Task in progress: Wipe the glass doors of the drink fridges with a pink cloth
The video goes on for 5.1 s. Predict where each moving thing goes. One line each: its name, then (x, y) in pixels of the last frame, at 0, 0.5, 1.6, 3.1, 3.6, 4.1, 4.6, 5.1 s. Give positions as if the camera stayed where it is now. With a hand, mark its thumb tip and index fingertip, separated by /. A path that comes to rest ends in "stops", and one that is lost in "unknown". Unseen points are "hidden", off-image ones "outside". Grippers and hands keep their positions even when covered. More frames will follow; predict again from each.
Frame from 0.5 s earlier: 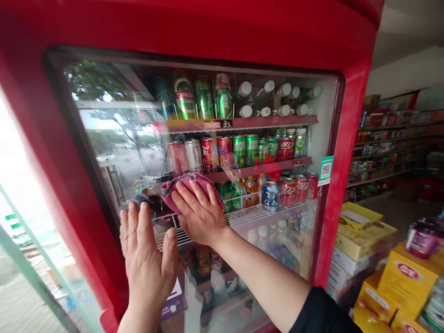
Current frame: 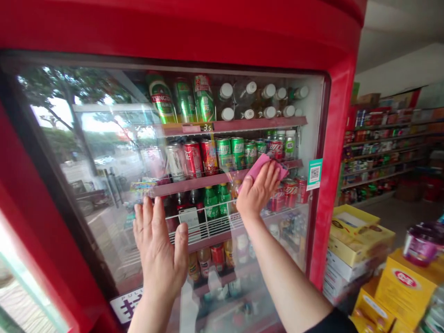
pink cloth: (265, 174) (253, 177) (125, 204) (258, 139) (310, 127) (249, 124) (318, 113) (265, 110)
left hand: (183, 225)/(157, 199) (216, 211)/(197, 185) (95, 269)/(42, 246) (226, 199)/(215, 173) (255, 184)/(249, 157) (241, 178)/(229, 149) (215, 177)/(200, 147) (147, 192)/(116, 161)
right hand: (246, 179)/(263, 162) (245, 194)/(239, 175) (106, 230)/(90, 206) (245, 161)/(245, 134) (292, 140)/(303, 115) (237, 146)/(236, 117) (299, 124)/(313, 103) (244, 121)/(262, 97)

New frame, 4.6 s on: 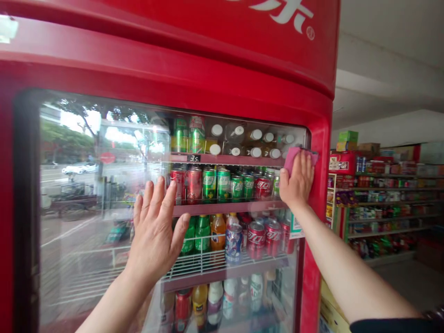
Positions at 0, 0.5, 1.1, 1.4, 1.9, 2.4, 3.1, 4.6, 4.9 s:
pink cloth: (300, 163) (245, 155) (146, 145) (97, 142) (47, 181) (159, 213) (73, 241) (276, 237) (298, 256)
left hand: (181, 214)/(170, 183) (108, 219)/(88, 186) (39, 231)/outside (4, 246)/outside outside (31, 314)/(1, 275) (10, 327)/outside (220, 275)/(210, 243) (229, 279)/(219, 245)
right hand: (282, 170)/(297, 152) (226, 161)/(245, 143) (127, 159)/(138, 129) (74, 160)/(83, 128) (2, 213)/(6, 176) (146, 235)/(140, 210) (32, 268)/(43, 233) (261, 247)/(269, 226) (285, 260)/(301, 247)

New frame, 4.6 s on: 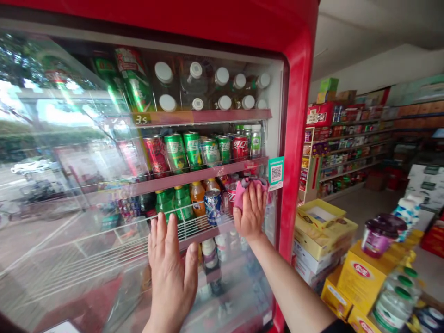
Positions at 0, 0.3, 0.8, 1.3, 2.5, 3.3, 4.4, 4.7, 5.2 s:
pink cloth: (251, 194) (273, 206) (273, 154) (231, 139) (205, 121) (198, 106) outside outside outside
left hand: (193, 242)/(173, 216) (203, 244)/(185, 216) (208, 228)/(191, 201) (189, 201)/(160, 165) (129, 196)/(81, 158) (1, 227)/outside unknown
right hand: (237, 206)/(244, 186) (262, 212)/(276, 198) (258, 166)/(269, 144) (219, 158)/(222, 129) (199, 151)/(188, 114) (176, 128)/(199, 89) outside outside outside

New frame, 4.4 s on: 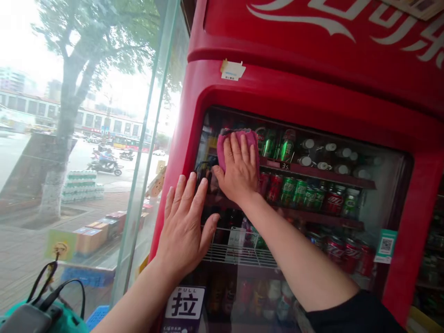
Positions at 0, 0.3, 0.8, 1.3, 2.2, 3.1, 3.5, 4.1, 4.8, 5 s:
pink cloth: (238, 152) (216, 173) (216, 214) (223, 214) (262, 229) (360, 193) (341, 208) (366, 193) (412, 195) (406, 191)
left hand: (213, 214)/(207, 180) (205, 226)/(198, 191) (205, 259)/(199, 223) (215, 252)/(210, 219) (250, 252)/(247, 220) (295, 227)/(293, 200) (315, 230)/(315, 203) (341, 225)/(342, 197) (340, 217)/(339, 189) (327, 213)/(326, 186)
right hand: (215, 165)/(224, 139) (195, 192)/(194, 167) (203, 241)/(188, 223) (209, 234)/(196, 218) (252, 247)/(244, 229) (330, 198)/(351, 182) (323, 222)/(336, 200) (348, 207)/(361, 184) (384, 200)/(399, 181) (383, 192)/(406, 179)

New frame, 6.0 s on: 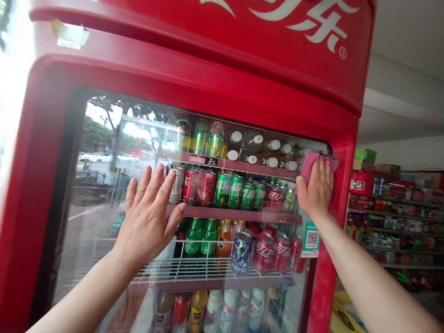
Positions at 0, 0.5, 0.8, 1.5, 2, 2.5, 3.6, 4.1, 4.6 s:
pink cloth: (318, 169) (234, 147) (167, 137) (218, 159) (78, 134) (69, 186) (120, 221) (202, 216) (158, 218)
left hand: (182, 205)/(174, 172) (116, 211)/(101, 175) (95, 213)/(77, 176) (20, 230)/outside outside outside (73, 272)/(60, 228) (97, 259)/(82, 218) (144, 246)/(132, 209)
right hand: (299, 177)/(316, 159) (218, 161)/(231, 134) (145, 159)/(152, 127) (197, 169)/(215, 146) (56, 156)/(55, 122) (28, 210)/(37, 177) (100, 248)/(94, 221) (179, 226)/(194, 202) (142, 244)/(130, 220)

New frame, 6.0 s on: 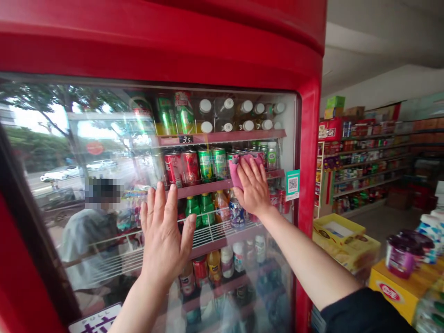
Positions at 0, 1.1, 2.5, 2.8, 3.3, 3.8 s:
pink cloth: (247, 169) (252, 139) (274, 135) (212, 140) (96, 148) (17, 172)
left hand: (191, 216)/(174, 186) (215, 198)/(201, 170) (131, 199)/(99, 165) (91, 214)/(48, 180) (18, 239)/outside outside
right hand: (234, 185)/(236, 163) (238, 152)/(249, 129) (255, 144)/(270, 125) (195, 153)/(209, 127) (76, 173)/(68, 135) outside

